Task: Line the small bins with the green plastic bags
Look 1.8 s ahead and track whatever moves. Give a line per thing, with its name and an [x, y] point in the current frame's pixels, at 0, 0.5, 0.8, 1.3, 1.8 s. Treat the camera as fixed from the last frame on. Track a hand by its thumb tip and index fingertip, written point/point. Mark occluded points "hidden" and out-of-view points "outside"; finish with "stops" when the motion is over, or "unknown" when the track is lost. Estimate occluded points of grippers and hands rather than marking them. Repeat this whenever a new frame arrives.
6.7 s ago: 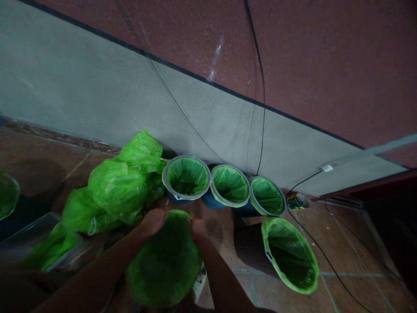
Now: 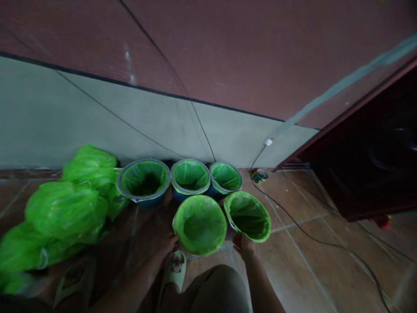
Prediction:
small bin with green bag folded over its rim: [199, 226] [191, 231] [155, 247] hidden hidden
left hand: [183, 236]/[180, 236] [133, 223]/[129, 224] outside unknown
right hand: [243, 232]/[238, 236] [202, 213]/[203, 214] [109, 210]/[115, 211] outside outside

